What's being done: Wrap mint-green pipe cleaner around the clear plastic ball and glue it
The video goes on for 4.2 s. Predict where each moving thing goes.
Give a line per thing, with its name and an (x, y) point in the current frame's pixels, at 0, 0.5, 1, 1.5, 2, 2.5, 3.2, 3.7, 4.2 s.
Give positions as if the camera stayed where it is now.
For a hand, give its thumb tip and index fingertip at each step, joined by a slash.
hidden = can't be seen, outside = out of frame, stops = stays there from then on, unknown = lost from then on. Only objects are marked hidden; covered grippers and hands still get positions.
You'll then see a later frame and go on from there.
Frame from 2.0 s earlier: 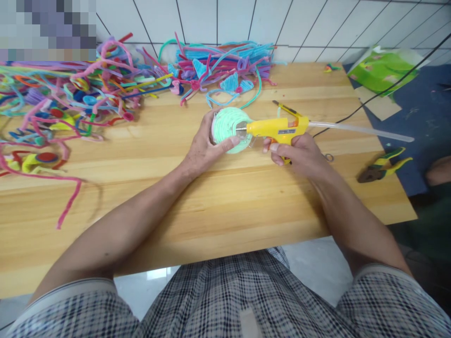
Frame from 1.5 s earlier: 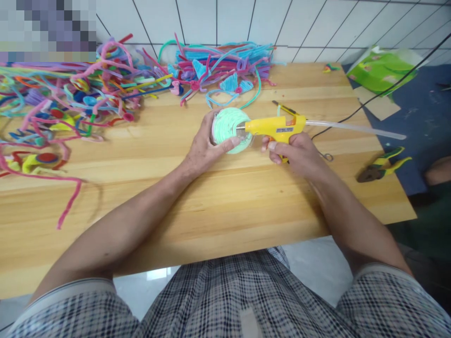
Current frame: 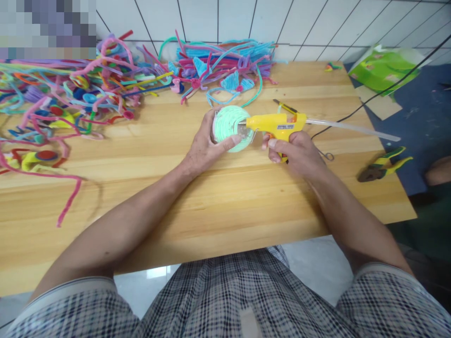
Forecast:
right hand: (261, 143)/(266, 144) (264, 148)/(274, 149) (263, 145)/(267, 147) (261, 141)/(265, 142) (262, 141)/(266, 143) (265, 143)/(268, 143) (263, 141)/(265, 142) (263, 139)/(268, 142) (262, 143)/(264, 144)

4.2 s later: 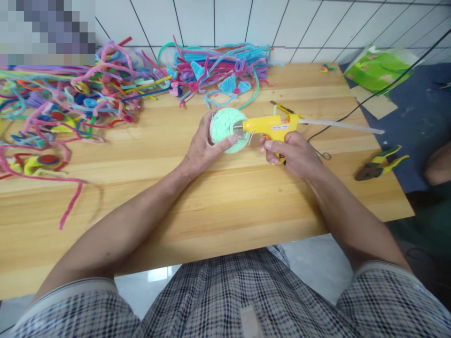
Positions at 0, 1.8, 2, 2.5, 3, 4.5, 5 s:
yellow hot glue gun: (272, 126) (328, 104) stops
left hand: (235, 142)/(222, 111) (235, 138)/(226, 115) (234, 138)/(224, 114) (232, 140)/(225, 115) (232, 141)/(226, 115) (230, 137)/(227, 116) (227, 134)/(226, 117)
right hand: (259, 144)/(261, 145) (307, 133)/(312, 123) (273, 138)/(273, 122) (247, 130)/(234, 129) (245, 131)/(231, 133) (238, 138)/(231, 132) (234, 142)/(231, 132)

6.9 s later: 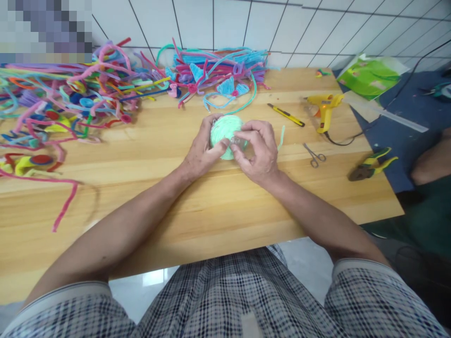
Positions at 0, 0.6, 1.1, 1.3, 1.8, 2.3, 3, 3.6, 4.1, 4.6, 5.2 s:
left hand: (227, 144)/(222, 118) (226, 144)/(223, 118) (227, 141)/(222, 119) (226, 142)/(221, 118) (222, 138)/(222, 119) (227, 141)/(222, 121) (227, 136)/(219, 118) (228, 135)/(225, 120) (229, 136)/(221, 118) (228, 138)/(221, 117) (232, 135)/(222, 120)
right hand: (232, 146)/(233, 135) (231, 147)/(231, 135) (231, 148)/(231, 134) (238, 146)/(234, 133) (241, 144)/(231, 138) (245, 141)/(238, 139) (243, 143)/(232, 139) (245, 142)/(233, 139) stops

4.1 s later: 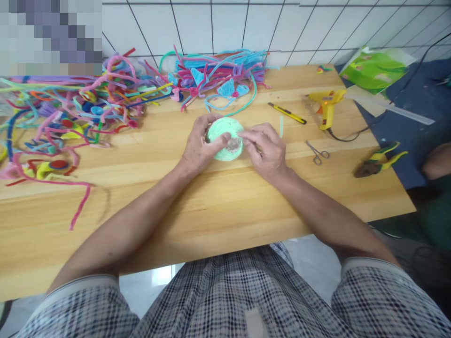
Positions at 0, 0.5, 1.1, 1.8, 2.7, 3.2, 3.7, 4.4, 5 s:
left hand: (230, 136)/(221, 119) (229, 138)/(221, 118) (232, 135)/(223, 121) (229, 135)/(220, 118) (238, 145)/(222, 123) (229, 138)/(213, 124) (231, 137)/(213, 125) (231, 137)/(212, 126) (226, 132)/(213, 126)
right hand: (246, 140)/(235, 136) (249, 139)/(235, 138) (248, 140)/(233, 138) (246, 139)/(237, 136) (242, 141)/(245, 146) (244, 141)/(237, 140) stops

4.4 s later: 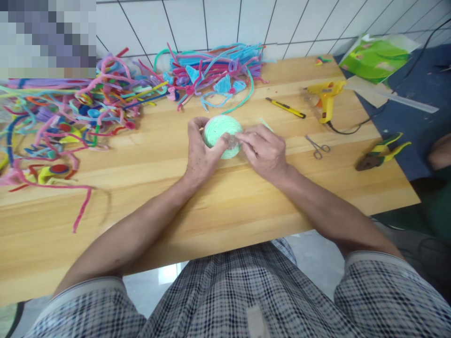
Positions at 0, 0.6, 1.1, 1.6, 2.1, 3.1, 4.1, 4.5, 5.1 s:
yellow hot glue gun: (326, 93) (326, 93) (326, 93) (326, 93) (326, 93) (326, 94) (276, 148) (272, 143) (266, 148)
left hand: (228, 134)/(210, 124) (223, 130)/(211, 124) (231, 135)/(215, 117) (231, 134)/(215, 120) (229, 136)/(218, 118) stops
right hand: (242, 139)/(231, 138) (242, 139)/(232, 137) (242, 139)/(233, 137) (241, 139)/(230, 138) (244, 138)/(231, 138) (314, 103)/(315, 103) (274, 154)/(265, 149) (270, 149)/(263, 143) (265, 151)/(259, 146)

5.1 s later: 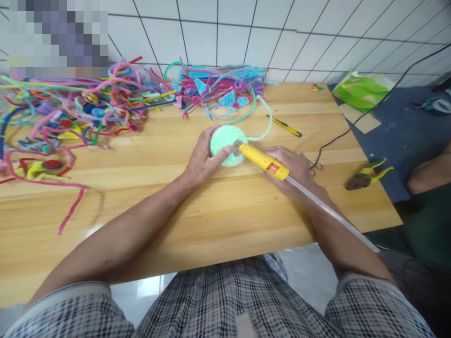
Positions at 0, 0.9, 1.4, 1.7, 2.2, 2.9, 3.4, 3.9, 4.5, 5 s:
yellow hot glue gun: (266, 162) (268, 159) (269, 158) (269, 157) (269, 157) (270, 157) (270, 158) (271, 157) (314, 125) (320, 123)
right hand: (264, 165)/(258, 159) (263, 163)/(264, 162) (265, 163)/(267, 163) (264, 163)/(266, 163) (264, 163)/(269, 164) (265, 163)/(269, 163) (266, 164)/(270, 164) (266, 163)/(271, 164) (295, 134)/(295, 138) (309, 128)/(309, 132)

